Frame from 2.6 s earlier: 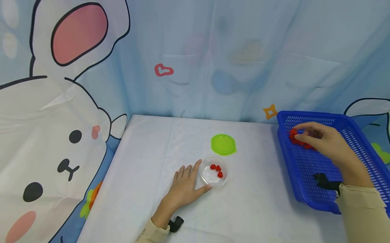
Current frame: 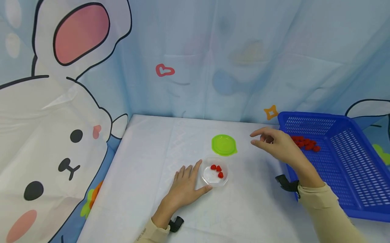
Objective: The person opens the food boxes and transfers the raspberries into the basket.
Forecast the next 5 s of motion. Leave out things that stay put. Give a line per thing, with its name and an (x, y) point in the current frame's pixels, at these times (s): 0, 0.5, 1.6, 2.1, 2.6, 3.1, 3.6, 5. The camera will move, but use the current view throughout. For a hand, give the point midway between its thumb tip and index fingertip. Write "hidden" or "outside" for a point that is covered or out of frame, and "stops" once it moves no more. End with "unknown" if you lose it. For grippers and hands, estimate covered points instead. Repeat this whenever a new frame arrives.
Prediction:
red raspberry: (213, 167) (213, 167) (213, 167) (213, 171) (212, 171) (212, 172) (211, 172) (243, 150)
right hand: (260, 139) (238, 152) (225, 168) (225, 169) (225, 169) (225, 169) (225, 171) (255, 151)

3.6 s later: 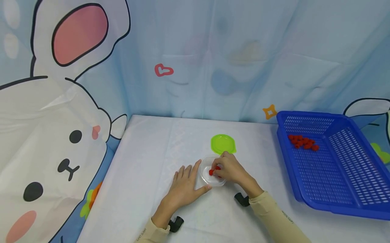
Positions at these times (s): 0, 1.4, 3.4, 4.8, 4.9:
red raspberry: (211, 172) (242, 149) hidden hidden hidden
right hand: (224, 171) (254, 151) unknown

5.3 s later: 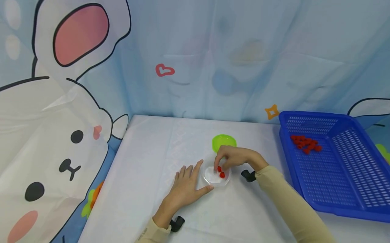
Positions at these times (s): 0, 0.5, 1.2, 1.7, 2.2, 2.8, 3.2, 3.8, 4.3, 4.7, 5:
red raspberry: (222, 175) (222, 175) (221, 175) (217, 173) (216, 168) (222, 159) (233, 149) (286, 132) (310, 134) (309, 140) (308, 143)
right hand: (230, 167) (232, 172) (232, 172) (228, 170) (227, 165) (233, 157) (244, 148) (296, 131) (316, 133) (318, 139) (318, 141)

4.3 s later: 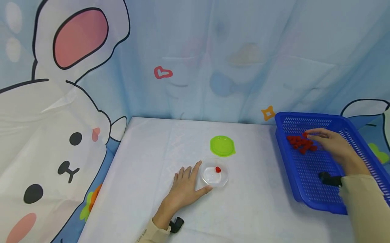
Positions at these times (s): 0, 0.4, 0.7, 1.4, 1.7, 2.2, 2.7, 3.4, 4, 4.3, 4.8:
red raspberry: (305, 134) (304, 140) (304, 143) hidden hidden hidden hidden hidden hidden hidden hidden
right hand: (312, 133) (314, 139) (313, 141) (293, 128) (276, 130) (247, 140) (230, 155) (226, 168) (227, 169) (225, 169) (224, 167)

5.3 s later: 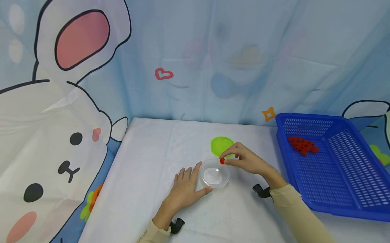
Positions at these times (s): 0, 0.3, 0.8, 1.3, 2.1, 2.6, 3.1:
red raspberry: (222, 161) (235, 152) (275, 141) (304, 136) (314, 146) (312, 152) (312, 155)
right hand: (233, 159) (245, 151) (284, 140) (311, 136) (324, 145) (321, 149) (321, 146)

